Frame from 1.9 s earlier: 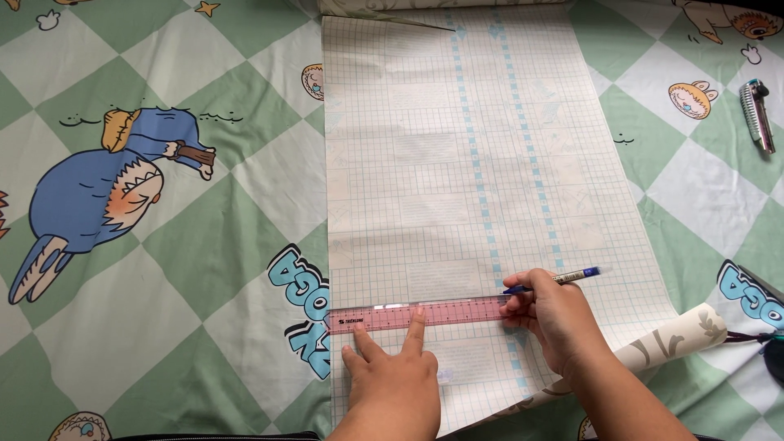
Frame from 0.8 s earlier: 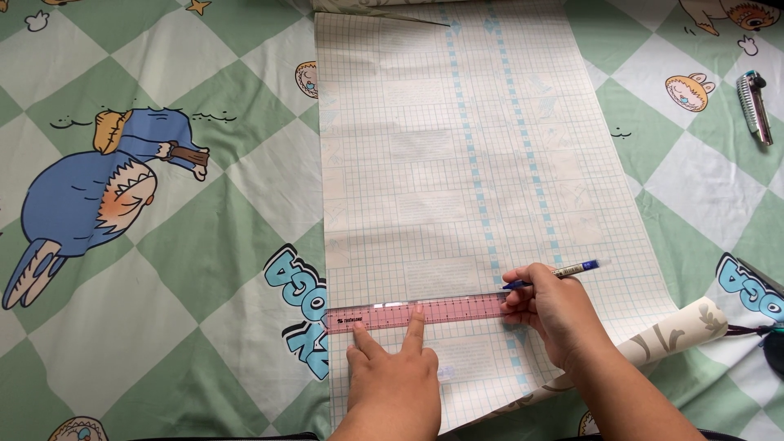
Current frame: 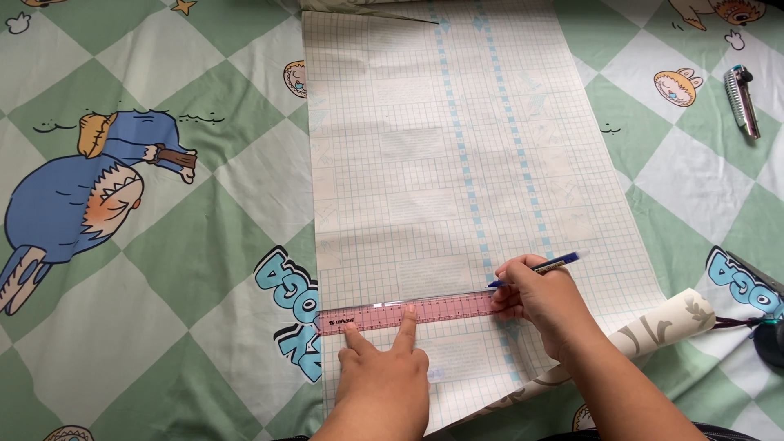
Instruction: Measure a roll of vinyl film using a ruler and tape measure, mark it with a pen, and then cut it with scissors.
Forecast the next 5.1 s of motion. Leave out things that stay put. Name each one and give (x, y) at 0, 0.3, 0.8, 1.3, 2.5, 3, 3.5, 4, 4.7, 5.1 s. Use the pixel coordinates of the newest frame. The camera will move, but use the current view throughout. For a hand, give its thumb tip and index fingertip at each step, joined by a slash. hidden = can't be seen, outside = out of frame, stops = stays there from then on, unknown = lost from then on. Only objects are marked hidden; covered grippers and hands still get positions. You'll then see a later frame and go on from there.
pink ruler: (423, 310) (422, 310) (423, 310) (424, 309) (428, 334) (428, 334) (433, 357) (426, 357) (414, 313) (409, 276)
blue pen: (535, 269) (534, 269) (525, 268) (525, 267) (494, 274) (471, 279) (540, 269) (527, 283) (507, 266) (502, 263)
roll of vinyl film with grid backing: (458, 191) (458, 191) (458, 191) (458, 191) (458, 191) (458, 191) (446, 209) (446, 214) (447, 187) (446, 168)
clear pen cap: (436, 374) (436, 374) (436, 374) (436, 374) (415, 300) (411, 294) hidden hidden hidden hidden
left hand: (410, 394)/(407, 364) (413, 391)/(409, 366) (410, 393)/(407, 366) (411, 392)/(407, 367) (403, 310)/(396, 325) (410, 303)/(405, 317) (411, 374)/(405, 360) (391, 388)/(388, 285) (377, 359)/(367, 244) (372, 310)/(366, 250)
right hand: (507, 273)/(493, 275) (507, 271)/(496, 277) (496, 276)/(491, 282) (495, 278)/(489, 283) (488, 274)/(476, 272) (462, 278)/(458, 279) (518, 295)/(549, 273) (506, 320)/(540, 280) (481, 320)/(509, 240) (486, 351)/(493, 236)

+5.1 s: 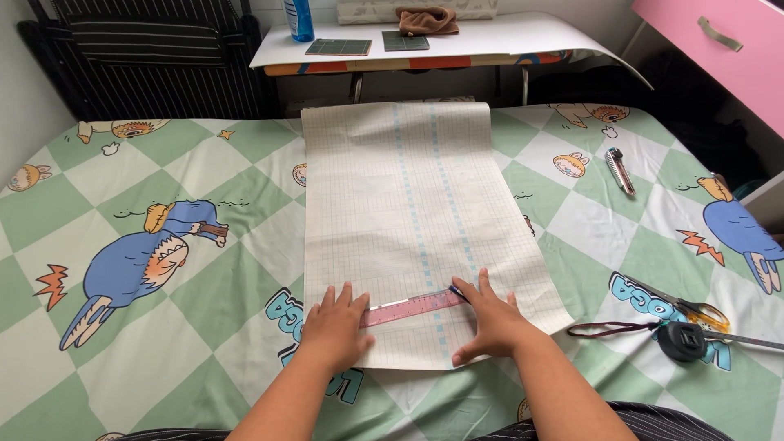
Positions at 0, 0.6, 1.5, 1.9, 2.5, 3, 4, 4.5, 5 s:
pink ruler: (394, 311) (393, 298) (412, 326) (404, 354) stops
blue pen: (463, 296) (475, 297) (486, 319) (493, 313) (492, 309) stops
left hand: (367, 342)/(361, 295) (370, 340)/(362, 300) (380, 373)/(376, 334) (398, 417)/(371, 356) (402, 415)/(362, 351) (399, 410)/(361, 352) (401, 412)/(379, 353) (409, 411)/(399, 345) (411, 411)/(400, 344)
right hand: (458, 368)/(455, 278) (456, 334)/(477, 276) (471, 318)/(500, 315) (471, 336)/(506, 317) (464, 342)/(505, 318) stops

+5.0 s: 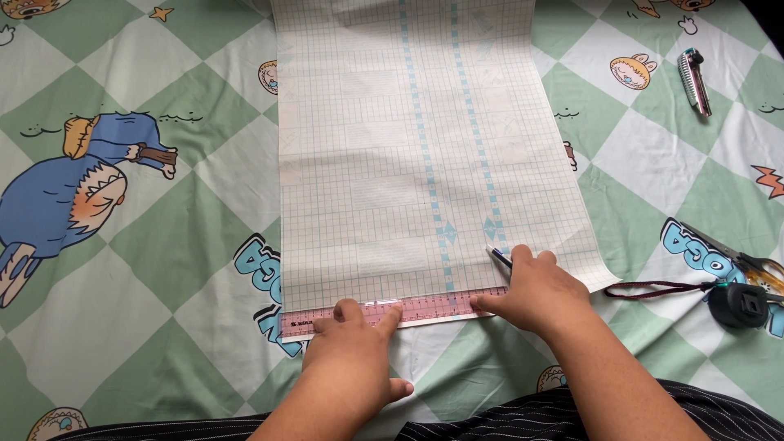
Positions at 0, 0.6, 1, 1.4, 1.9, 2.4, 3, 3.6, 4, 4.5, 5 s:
blue pen: (507, 261) (508, 260) (503, 233) (501, 209) (484, 266) (477, 274) stops
left hand: (405, 388)/(393, 306) (408, 389)/(393, 306) (412, 392)/(393, 307) (414, 392)/(393, 309) (416, 394)/(394, 308) (415, 385)/(393, 313) (416, 383)/(393, 315) (422, 394)/(394, 310) (414, 398)/(397, 308) stops
right hand: (470, 303)/(519, 267) (470, 303)/(520, 266) (507, 245)/(498, 263) (494, 219)/(479, 231) (451, 263)/(451, 274) (454, 292)/(448, 293) stops

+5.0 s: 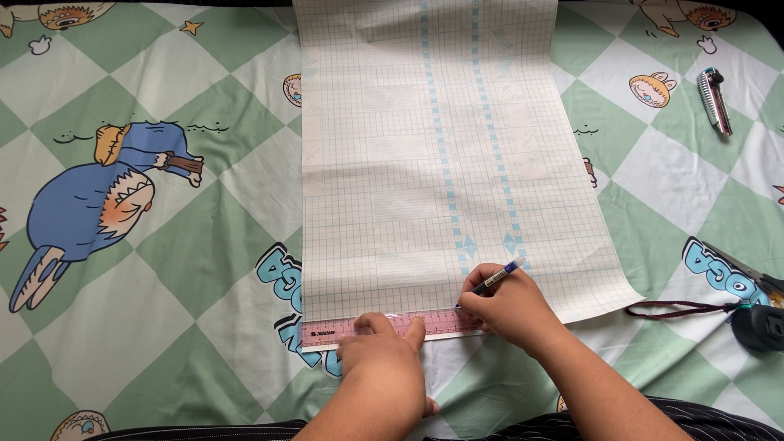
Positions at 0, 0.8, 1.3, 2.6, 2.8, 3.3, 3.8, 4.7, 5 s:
pink ruler: (415, 326) (418, 326) (416, 326) (416, 325) (417, 325) (417, 333) (389, 306) (384, 243) (387, 239)
blue pen: (489, 283) (491, 283) (490, 282) (486, 283) (488, 282) (511, 273) (512, 273) (511, 237) (503, 225)
left hand: (430, 409)/(409, 318) (429, 409)/(410, 319) (432, 407)/(406, 320) (435, 406)/(410, 319) (436, 406)/(407, 320) (449, 420)/(417, 331) (422, 376)/(384, 306) (402, 329)/(378, 239) (406, 331)/(370, 230)
right hand: (466, 304)/(464, 303) (467, 303)/(466, 302) (467, 304)/(466, 304) (466, 308)/(464, 306) (464, 298)/(466, 297) (503, 298)/(502, 276) (479, 302)/(501, 275) (470, 262)/(501, 227) (455, 238)/(500, 220)

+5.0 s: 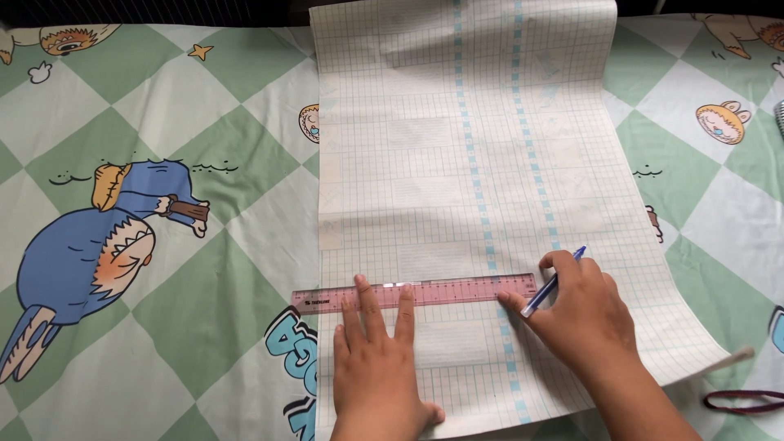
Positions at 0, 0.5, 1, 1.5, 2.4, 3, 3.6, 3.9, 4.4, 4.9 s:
pink ruler: (415, 294) (428, 293) (441, 295) stops
blue pen: (552, 282) (564, 280) (571, 281) (570, 280) (566, 278) (559, 272) (555, 275) (556, 275) (553, 278) (537, 281)
left hand: (440, 411)/(396, 284) (443, 408)/(387, 297) (442, 410)/(385, 301) (443, 411)/(385, 301) (445, 411)/(402, 295) stops
right hand: (496, 296)/(547, 272) (508, 294)/(557, 274) (520, 295)/(566, 277) (520, 296)/(565, 278) (520, 293)/(561, 275) (557, 242)/(509, 249) (539, 251)/(502, 262) (540, 249)/(504, 263) (524, 267)/(505, 259) (494, 288)/(495, 277)

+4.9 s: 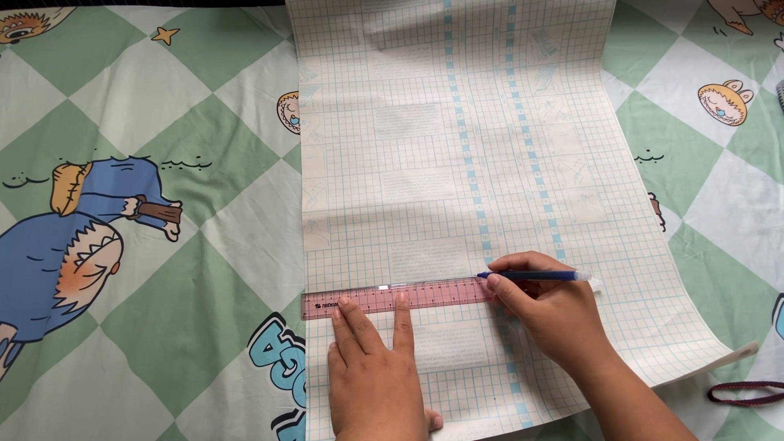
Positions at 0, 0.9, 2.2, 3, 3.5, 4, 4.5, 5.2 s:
pink ruler: (431, 293) (434, 295) (418, 382) (410, 380) stops
blue pen: (535, 276) (591, 248) (545, 311) (532, 415) (566, 394) (544, 398) (549, 399) (721, 308)
clear pen cap: hidden hidden hidden hidden (451, 389) (449, 385) (461, 401) hidden
left hand: (443, 414)/(395, 296) (443, 412)/(396, 300) (407, 437)/(371, 370) (469, 433)/(475, 400) (454, 401)/(457, 346) (448, 388)/(471, 344) (467, 405)/(500, 375) (372, 325)/(356, 291)
right hand: (490, 283)/(491, 271) (540, 246)/(538, 236) (550, 308)/(546, 303) (468, 411)/(453, 393) (581, 367)/(495, 318) (557, 362)/(471, 330) (514, 359)/(458, 339) outside/(772, 283)

